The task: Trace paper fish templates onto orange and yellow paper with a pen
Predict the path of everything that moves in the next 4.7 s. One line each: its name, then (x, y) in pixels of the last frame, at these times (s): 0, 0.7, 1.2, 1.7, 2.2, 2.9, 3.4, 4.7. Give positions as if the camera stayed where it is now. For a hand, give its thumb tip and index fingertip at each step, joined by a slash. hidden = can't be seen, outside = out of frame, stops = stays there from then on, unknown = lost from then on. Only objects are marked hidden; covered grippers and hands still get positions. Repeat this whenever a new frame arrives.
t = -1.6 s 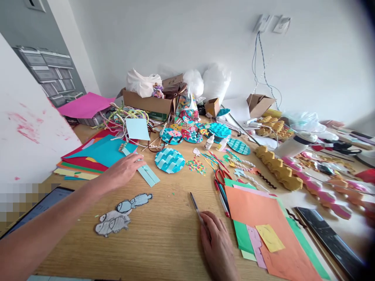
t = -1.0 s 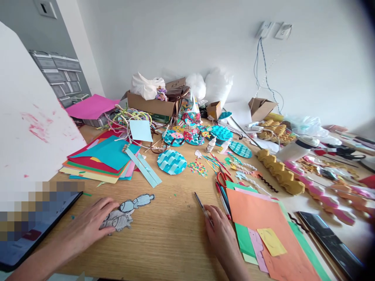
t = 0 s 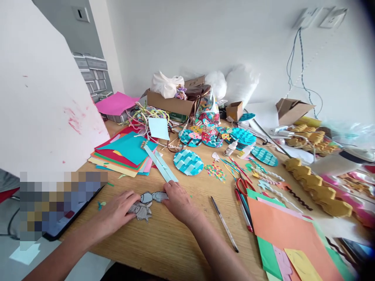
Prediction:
slim blue paper fish: (159, 197) (164, 199) (168, 197) (168, 194) (167, 199) hidden hidden hidden
grey paper fish: (136, 208) (139, 206) (143, 197) (148, 194) (162, 193) (176, 192) (167, 199) (171, 196)
wide grey paper fish: (142, 213) (142, 213) (142, 213) (142, 213) (142, 213) (142, 213) (142, 213) (158, 209)
left hand: (131, 211)/(139, 205) (134, 212)/(142, 208) (144, 198)/(143, 204) (146, 195)/(151, 191) (155, 192)/(163, 186) (145, 193)/(150, 188) (146, 197)/(145, 195) (149, 202)/(154, 198)
right hand: (163, 199)/(163, 193) (169, 205)/(166, 204) (175, 202)/(170, 203) (177, 200)/(171, 196) (175, 203)/(167, 200) (181, 199)/(177, 198) (173, 205)/(169, 203) (176, 202)/(173, 202)

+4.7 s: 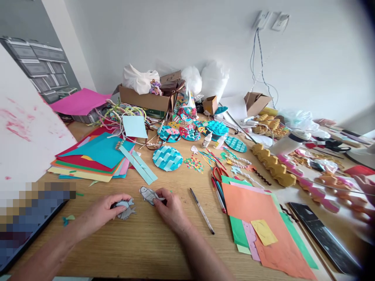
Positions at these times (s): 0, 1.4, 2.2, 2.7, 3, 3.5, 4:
grey paper fish: (149, 195) (149, 196) (149, 197) (157, 190) (154, 198) (154, 204) (159, 204)
round blue paper fish: (124, 205) (120, 214) (124, 204) (126, 199) hidden hidden hidden
left hand: (125, 205)/(132, 200) (117, 214)/(127, 202) unknown
right hand: (155, 200)/(152, 200) (155, 201)/(150, 200) (154, 203)/(150, 198) (161, 197)/(157, 194) (163, 202)/(160, 202) (163, 209)/(160, 208) (168, 210)/(160, 207)

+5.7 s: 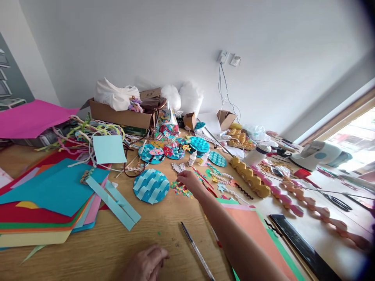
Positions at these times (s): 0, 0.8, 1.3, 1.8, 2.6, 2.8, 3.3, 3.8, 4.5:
blue cardboard disc with wavy paper strips: (151, 186) (151, 186) (151, 186) (151, 186) (151, 186) (151, 186) (147, 183) (148, 184) (175, 200)
left hand: (159, 260)/(170, 263) (151, 227)/(153, 221) (158, 249)/(160, 242) (141, 222)/(140, 210) (146, 217)/(145, 200) (146, 216)/(143, 198) (146, 214)/(143, 197) (150, 217)/(146, 203) (160, 225)/(163, 210)
right hand: (177, 178)/(177, 178) (177, 206)/(175, 204) unknown

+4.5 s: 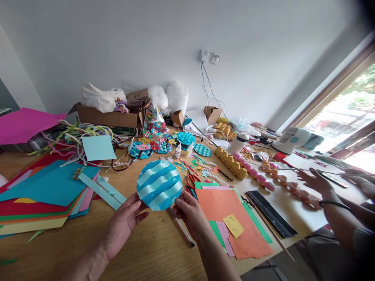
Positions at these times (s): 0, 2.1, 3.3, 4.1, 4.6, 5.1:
blue cardboard disc with wavy paper strips: (159, 184) (150, 203) (134, 197) hidden hidden (123, 203)
red-handled scissors: (191, 182) (191, 182) (191, 182) (191, 177) (192, 172) (198, 166)
left hand: (143, 199)/(147, 191) (121, 197)/(128, 198) (113, 214)/(117, 211) unknown
right hand: (174, 198)/(174, 198) (176, 189)/(175, 191) (159, 205)/(160, 205) (190, 178)/(193, 177) (192, 171)/(194, 169) (194, 166)/(198, 166)

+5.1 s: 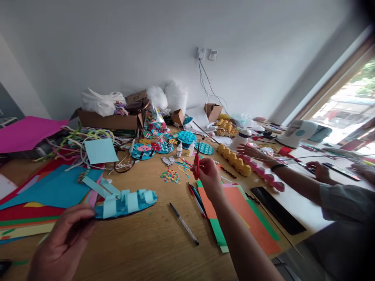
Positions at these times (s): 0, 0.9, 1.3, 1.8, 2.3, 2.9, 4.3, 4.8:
blue cardboard disc with wavy paper strips: (125, 205) (133, 203) (130, 211) (131, 214) (133, 217) (134, 218) (129, 220) (131, 224)
red-handled scissors: (197, 164) (186, 208) (180, 217) (176, 221) (176, 223) (175, 225) (172, 228) (170, 232)
left hand: (92, 231)/(81, 218) (108, 207)/(105, 204) (103, 213)/(99, 210) (104, 216)/(100, 211) (108, 217)/(106, 207) (111, 219)/(108, 213) (99, 224)/(97, 215) (104, 226)/(101, 215)
right hand: (194, 164)/(198, 164) (178, 205)/(179, 201) (171, 216)/(171, 209) (170, 220)/(169, 215) (169, 220)/(169, 217) (168, 221)/(174, 221) (168, 227)/(170, 223) (166, 231)/(167, 226)

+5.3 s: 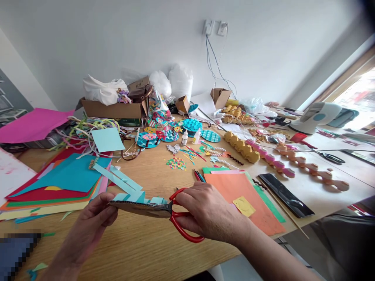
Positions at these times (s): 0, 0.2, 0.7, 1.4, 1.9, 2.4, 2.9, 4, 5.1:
blue cardboard disc with wavy paper strips: (141, 206) (142, 207) (137, 207) (124, 195) (129, 204) (137, 208) (139, 209) (134, 210) hidden
red-handled scissors: (180, 213) (180, 213) (177, 214) (174, 230) (172, 204) (170, 207) (170, 210) (165, 210) (185, 204)
left hand: (115, 205)/(112, 198) (116, 205)/(113, 197) (111, 206)/(110, 200) (97, 208)/(95, 205) (112, 202)/(113, 203) (120, 202)/(122, 206) (123, 203)/(125, 207) (119, 203)/(120, 208) unknown
right hand: (173, 211)/(180, 211) (173, 212)/(181, 212) (171, 213)/(178, 213) (176, 227)/(175, 225) (169, 203)/(169, 199) (166, 207)/(164, 201) (165, 209)/(164, 204) (159, 208)/(168, 210) (183, 203)/(188, 206)

